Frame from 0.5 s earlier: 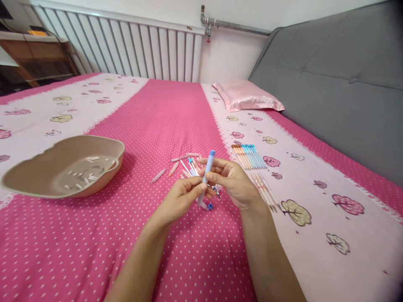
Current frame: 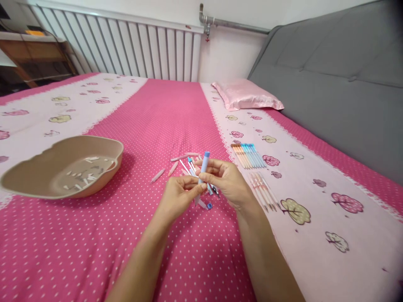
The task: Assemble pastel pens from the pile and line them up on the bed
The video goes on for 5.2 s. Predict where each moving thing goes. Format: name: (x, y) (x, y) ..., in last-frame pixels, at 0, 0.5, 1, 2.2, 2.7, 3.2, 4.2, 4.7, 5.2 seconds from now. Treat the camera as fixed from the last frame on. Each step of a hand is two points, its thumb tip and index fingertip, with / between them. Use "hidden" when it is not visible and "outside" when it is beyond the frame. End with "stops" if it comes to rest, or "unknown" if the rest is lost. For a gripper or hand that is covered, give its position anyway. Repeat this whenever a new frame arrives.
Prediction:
light blue pen barrel: (203, 171) (191, 171) (189, 171) (204, 176) (207, 175) (208, 175) (207, 174) (205, 172) (206, 175)
small blue pen cap: (209, 206) (209, 206) (208, 206) (220, 155) (217, 157) (219, 157) (216, 158) (210, 155) (209, 154)
left hand: (210, 186)/(208, 190) (201, 180)/(197, 181) (198, 179)/(194, 179) (208, 188)/(207, 189) (208, 189)/(208, 191) (208, 189)/(208, 191) (209, 189)/(207, 189) (209, 186)/(209, 188) (211, 187)/(216, 190)
right hand: (198, 176)/(197, 165) (201, 185)/(200, 172) (216, 208)/(208, 206) (222, 153)/(222, 150) (218, 157)/(217, 152) (220, 158)/(216, 151) (216, 161)/(212, 152) (215, 160)/(216, 143) (208, 169)/(204, 157)

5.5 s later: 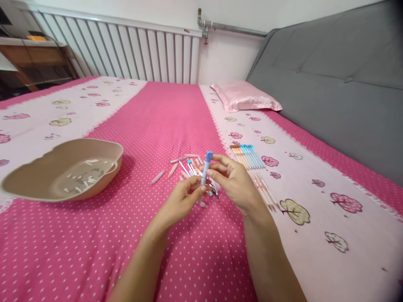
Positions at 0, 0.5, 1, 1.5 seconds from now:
light blue pen barrel: (205, 175) (210, 176) (195, 172) (176, 163)
small blue pen cap: (209, 156) (214, 160) (196, 150) (168, 144)
left hand: (211, 187)/(214, 184) (214, 191)/(216, 194) (204, 180)/(203, 181) (187, 169)/(186, 169)
right hand: (206, 169)/(205, 158) (215, 157)/(211, 156) (209, 164)/(212, 159) (181, 183)/(183, 182)

